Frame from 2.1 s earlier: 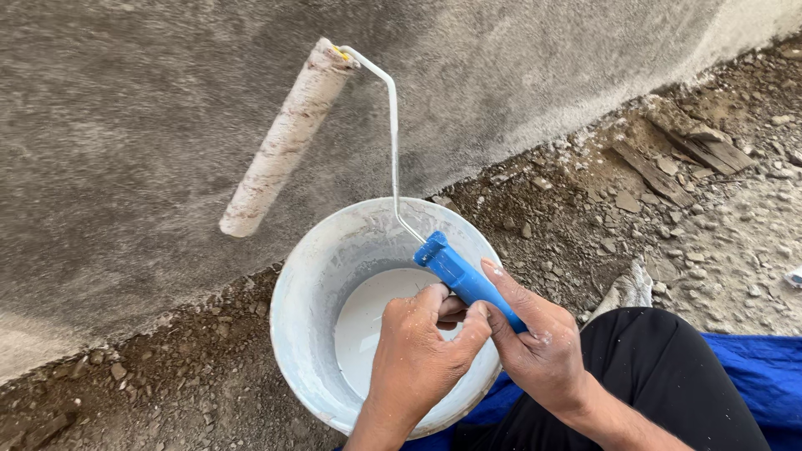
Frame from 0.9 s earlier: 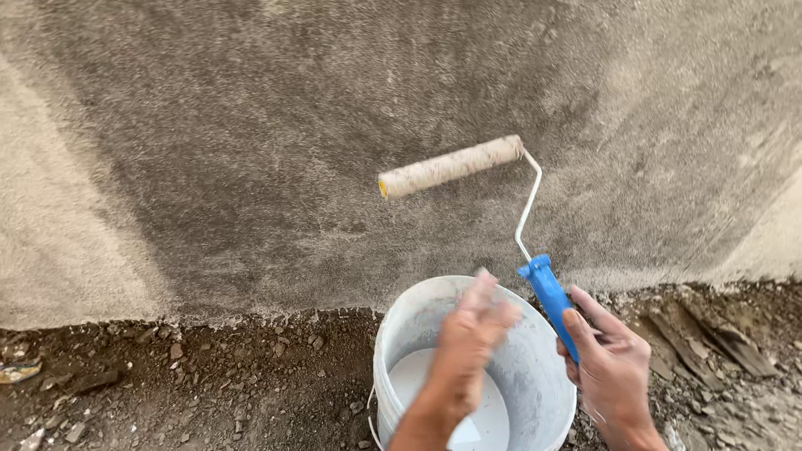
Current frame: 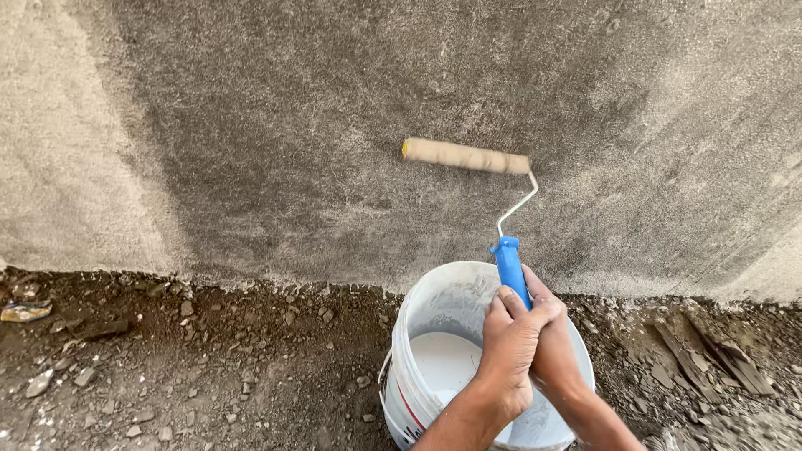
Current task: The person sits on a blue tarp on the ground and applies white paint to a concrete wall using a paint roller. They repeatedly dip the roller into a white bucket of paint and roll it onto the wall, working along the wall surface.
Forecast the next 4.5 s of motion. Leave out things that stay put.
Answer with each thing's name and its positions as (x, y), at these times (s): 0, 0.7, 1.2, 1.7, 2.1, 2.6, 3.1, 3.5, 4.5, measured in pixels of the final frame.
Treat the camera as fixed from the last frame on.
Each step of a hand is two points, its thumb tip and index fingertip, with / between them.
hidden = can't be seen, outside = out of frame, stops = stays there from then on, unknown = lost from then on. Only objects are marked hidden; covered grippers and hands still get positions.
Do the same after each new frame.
paint roller with blue handle: (505, 247) (476, 272) (482, 251) (526, 244) (521, 249) (531, 243) (544, 220) (551, 262) (530, 270)
left hand: (550, 305)/(524, 288) (543, 299)/(515, 291) (553, 309)/(510, 283) (598, 332)/(556, 284) (573, 322)/(541, 284) (592, 325)/(553, 284) (590, 329)/(538, 278) (612, 338)/(557, 280) (600, 344)/(537, 313)
right hand: (504, 290)/(505, 264) (495, 303)/(483, 283) (499, 298)/(490, 272) (538, 299)/(534, 271) (524, 296)/(534, 265) (539, 290)/(552, 260) (543, 272)/(543, 254) (552, 304)/(563, 281) (531, 317)/(545, 288)

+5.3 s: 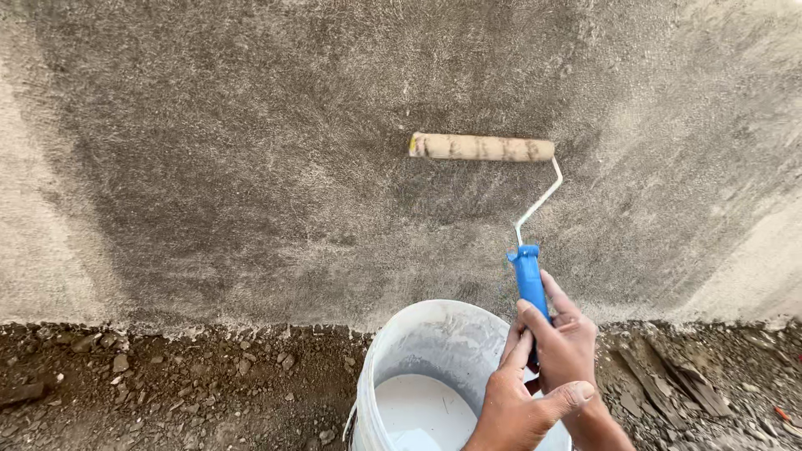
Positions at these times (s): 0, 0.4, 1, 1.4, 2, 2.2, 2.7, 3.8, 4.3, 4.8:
paint roller with blue handle: (525, 256) (531, 296) (537, 259) (528, 253) (461, 252) (463, 261) (393, 255) (315, 241) (261, 229) (305, 242)
left hand: (582, 392)/(526, 323) (599, 407)/(547, 346) (590, 382)/(532, 320) (590, 384)/(539, 315) (486, 305)/(472, 303) (489, 314)/(478, 313) (454, 293)/(438, 303) (366, 259)/(373, 254) (295, 245)/(308, 248) (343, 248)/(356, 254)
right hand: (524, 306)/(540, 274) (535, 336)/(546, 309) (531, 302)/(541, 267) (530, 303)/(548, 268) (447, 304)/(476, 257) (452, 319)/(480, 275) (432, 301)/(432, 263) (360, 279)/(353, 234) (321, 274)/(324, 268) (355, 280)/(361, 279)

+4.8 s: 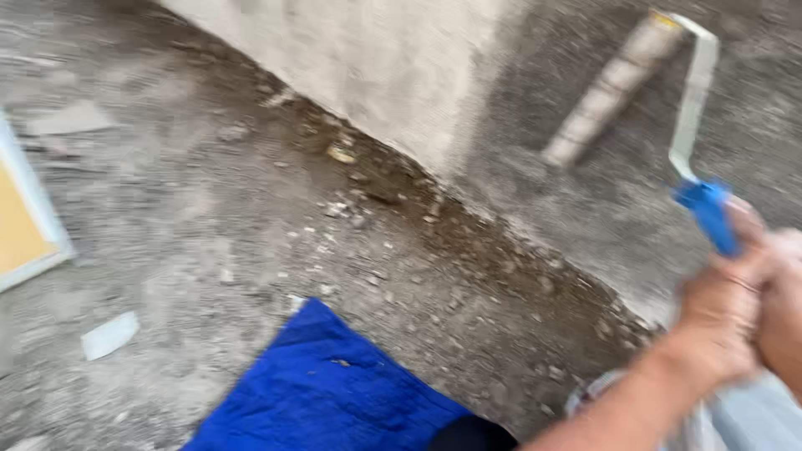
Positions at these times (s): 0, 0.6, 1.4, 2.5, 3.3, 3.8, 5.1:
paint roller with blue handle: (702, 197) (642, 180) (561, 169) (561, 183) outside (648, 179) outside
left hand: outside (720, 202)/(728, 210) (601, 186)/(604, 171) (604, 183)/(624, 195) outside (729, 203)/(731, 209) outside
right hand: (726, 270)/(728, 273) (704, 239)/(685, 208) (606, 213)/(614, 224) (610, 225)/(615, 231) outside (702, 233)/(707, 244) outside

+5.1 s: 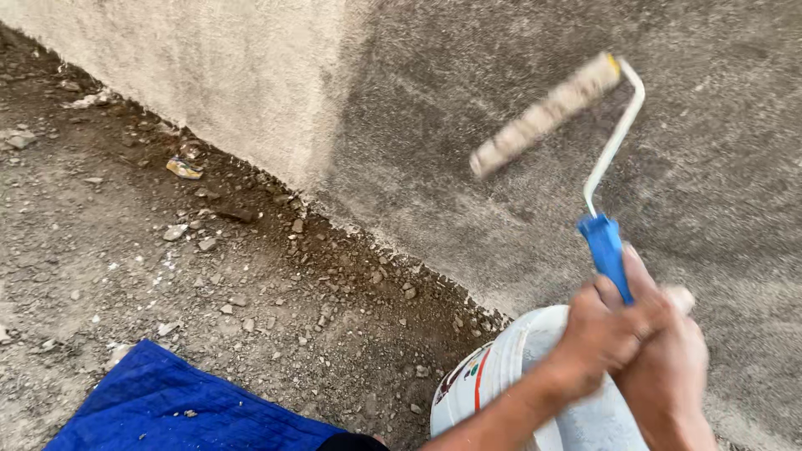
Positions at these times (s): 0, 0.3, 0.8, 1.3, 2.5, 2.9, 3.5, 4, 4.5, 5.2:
paint roller with blue handle: (599, 228) (474, 164) (557, 193) (675, 333) (660, 303) (628, 303) outside (660, 299) outside (752, 295)
left hand: (670, 298)/(640, 301) (521, 211)/(529, 210) (647, 270)/(604, 253) outside/(674, 381) (663, 362)/(658, 346) (630, 354)/(616, 346) outside (666, 329)/(632, 340) outside/(751, 281) (754, 330)/(712, 341)
right hand: (609, 294)/(619, 250) (497, 208)/(491, 187) (574, 248)/(585, 208) (697, 384)/(684, 365) (732, 386)/(661, 343) outside/(776, 447) outside/(688, 449) outside outside outside

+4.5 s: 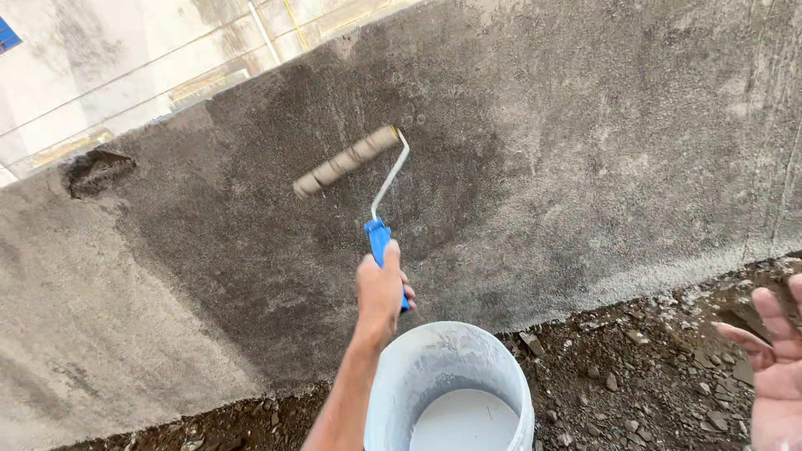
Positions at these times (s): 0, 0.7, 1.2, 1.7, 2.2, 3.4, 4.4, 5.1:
paint roller with blue handle: (377, 229) (418, 263) (399, 202) (420, 223) (461, 312) (500, 289) (510, 300) (527, 302)
left hand: (391, 241)/(394, 265) (436, 278)/(435, 299) (420, 217)/(421, 237) (441, 239)/(437, 259) (482, 333)/(476, 352) (524, 307)/(515, 325) (537, 323)/(530, 334) (483, 388)/(481, 360)
right hand: outside/(793, 305) outside (797, 345)/outside (749, 347)/(763, 285) (710, 345)/(719, 289) (556, 370)/(548, 340) (538, 358)/(527, 340) (540, 353)/(551, 319)

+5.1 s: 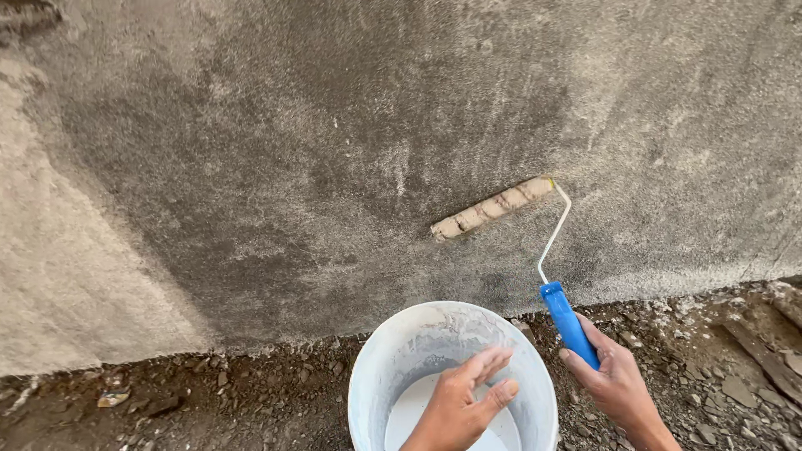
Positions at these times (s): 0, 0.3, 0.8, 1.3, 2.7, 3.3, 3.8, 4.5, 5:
paint roller with blue handle: (553, 292) (537, 246) (363, 129) (442, 265) (363, 191) (373, 194) (467, 284) (352, 226) (336, 236)
left hand: (513, 388)/(505, 353) (498, 394)/(501, 352) (482, 386)/(473, 324) (516, 366)/(519, 357) (442, 359)/(417, 287) (489, 355)/(485, 313) (550, 391)/(543, 389) (501, 357)/(504, 360) (449, 354)/(459, 326)
right hand: (561, 350)/(575, 314) (549, 303)/(564, 258) (381, 187)/(394, 125) (449, 319)/(465, 269) (368, 245)/(388, 196) (373, 246)/(399, 197) (472, 332)/(492, 290) (370, 267)/(371, 220) (356, 275)/(357, 229)

